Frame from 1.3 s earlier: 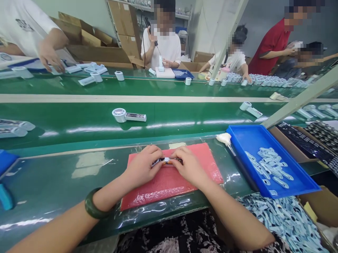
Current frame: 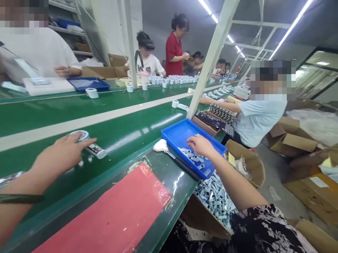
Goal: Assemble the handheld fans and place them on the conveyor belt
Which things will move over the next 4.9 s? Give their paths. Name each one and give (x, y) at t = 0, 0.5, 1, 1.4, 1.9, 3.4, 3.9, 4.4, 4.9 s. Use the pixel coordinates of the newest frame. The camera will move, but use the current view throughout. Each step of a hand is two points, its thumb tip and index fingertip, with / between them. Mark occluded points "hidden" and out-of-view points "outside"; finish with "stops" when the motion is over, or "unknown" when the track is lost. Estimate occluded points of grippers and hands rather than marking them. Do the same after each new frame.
light blue handheld fan: (8, 180) (22, 188) (96, 216) (63, 243) (91, 236) (8, 178) outside stops

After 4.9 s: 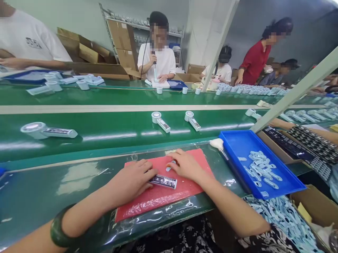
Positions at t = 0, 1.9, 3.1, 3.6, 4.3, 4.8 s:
light blue handheld fan: (157, 181) (159, 192) (157, 117) (161, 122) stops
light blue handheld fan: (49, 131) (49, 131) hidden (76, 128) (161, 172) (156, 171)
small light blue cover plate: (171, 166) (165, 186) hidden hidden hidden hidden
small light blue cover plate: hidden hidden hidden hidden (172, 165) (160, 170)
left hand: (149, 183)/(156, 177) (158, 193)/(157, 188) (144, 119)/(151, 117) (73, 124)/(78, 131) (158, 175)/(162, 162) (160, 170)/(161, 171)
right hand: (169, 164)/(166, 156) (161, 188)/(157, 181) (238, 153)/(234, 150) (240, 161)/(239, 162) (176, 165)/(173, 164) (164, 169)/(164, 171)

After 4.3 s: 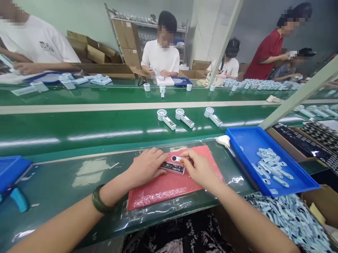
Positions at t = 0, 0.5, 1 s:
light blue handheld fan: (168, 166) (163, 164) (168, 174)
small light blue cover plate: (178, 160) (167, 164) (169, 174)
left hand: (165, 169)/(168, 157) (167, 164)/(168, 165) (164, 176)/(168, 172)
right hand: (182, 159)/(179, 159) (170, 163)/(170, 165) (169, 177)/(164, 167)

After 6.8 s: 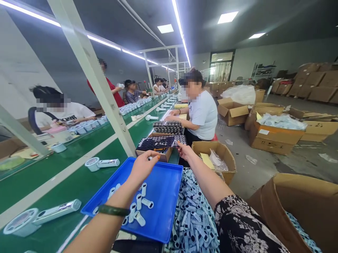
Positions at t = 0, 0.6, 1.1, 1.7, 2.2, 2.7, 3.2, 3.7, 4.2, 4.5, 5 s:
small light blue cover plate: (151, 158) hidden hidden hidden outside hidden hidden hidden hidden hidden hidden
small black round sticker: hidden hidden (172, 149) (159, 179) (132, 240) outside hidden hidden hidden hidden hidden
left hand: (159, 156)/(160, 156) (170, 146)/(170, 145) (171, 148)/(171, 145) (160, 146)/(160, 144) (131, 240)/(126, 228) outside unknown
right hand: (176, 141)/(175, 143) (175, 146)/(173, 148) (172, 148)/(173, 148) (170, 149)/(173, 150) (184, 159)/(185, 163) outside unknown

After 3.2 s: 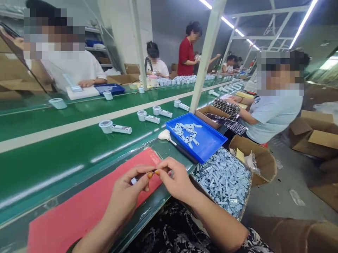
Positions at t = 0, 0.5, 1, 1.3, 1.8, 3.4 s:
small light blue cover plate: (135, 181) (145, 178) (149, 180) (149, 180) (151, 181) (149, 179)
small black round sticker: (154, 171) (150, 177) (149, 178) (150, 177) (151, 178) (148, 178)
left hand: (152, 174)/(152, 169) (152, 180)/(148, 155) (156, 184)/(153, 157) (157, 184)/(154, 158) (157, 185)/(156, 159) (158, 180)/(154, 160)
right hand: (158, 172)/(157, 172) (155, 176)/(151, 178) (156, 176)/(152, 180) (156, 176)/(154, 180) (158, 175)/(156, 180) (159, 181)/(150, 174)

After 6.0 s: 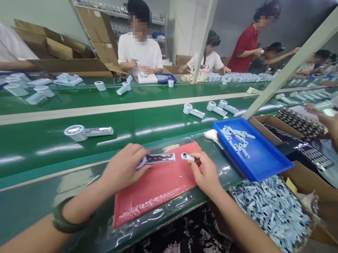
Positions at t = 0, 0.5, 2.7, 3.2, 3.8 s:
light blue handheld fan: (153, 159) (165, 173) (163, 120) stops
light blue handheld fan: (88, 132) (88, 132) hidden (160, 167) (175, 173)
small light blue cover plate: (187, 157) (174, 170) hidden hidden hidden
small light blue cover plate: hidden hidden (208, 144) (173, 167) (170, 173)
small black round sticker: (184, 156) (171, 170) hidden hidden hidden
left hand: (148, 163)/(146, 156) (174, 175)/(175, 168) unknown
right hand: (190, 161)/(188, 158) (177, 171)/(175, 168) (211, 145)/(205, 139) (176, 167)/(174, 167) (172, 171)/(172, 175)

